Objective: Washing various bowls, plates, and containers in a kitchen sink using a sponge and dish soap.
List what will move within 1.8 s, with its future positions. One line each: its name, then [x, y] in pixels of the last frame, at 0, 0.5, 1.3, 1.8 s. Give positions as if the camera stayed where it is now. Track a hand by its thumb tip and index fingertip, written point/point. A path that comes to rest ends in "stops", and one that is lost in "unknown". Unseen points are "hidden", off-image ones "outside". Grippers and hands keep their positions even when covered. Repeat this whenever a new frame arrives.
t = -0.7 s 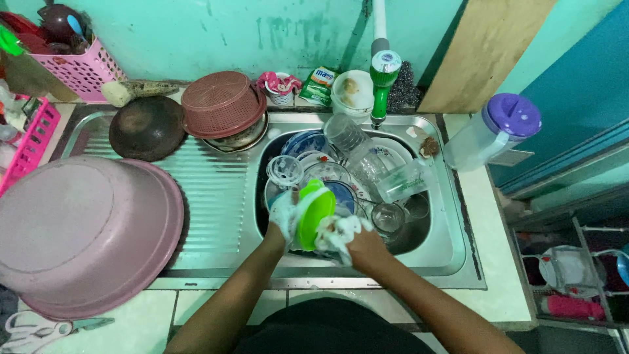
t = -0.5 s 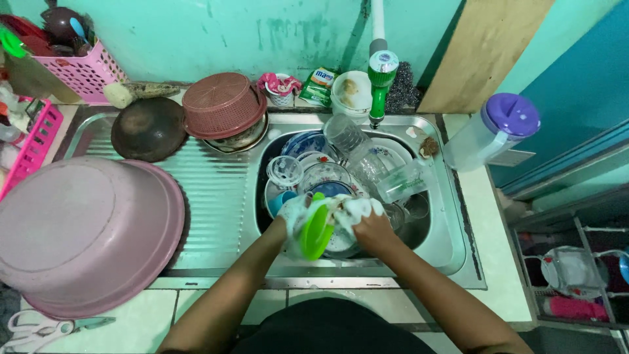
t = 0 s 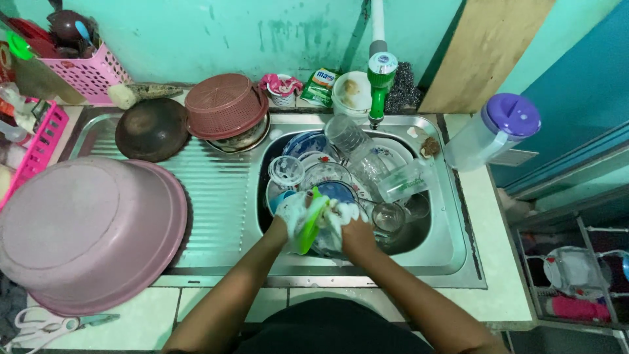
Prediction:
lime green plastic lid: [312, 222] [329, 202] [312, 173] [316, 160]
soapy yellow sponge: [333, 220] [326, 243] [367, 229] [361, 226]
left hand: [315, 195]/[321, 208] [320, 214]/[317, 205] [291, 181]/[295, 183] [323, 182]/[324, 165]
right hand: [333, 232]/[325, 216] [318, 239]/[315, 234] [387, 220]/[370, 214] [371, 214]/[361, 209]

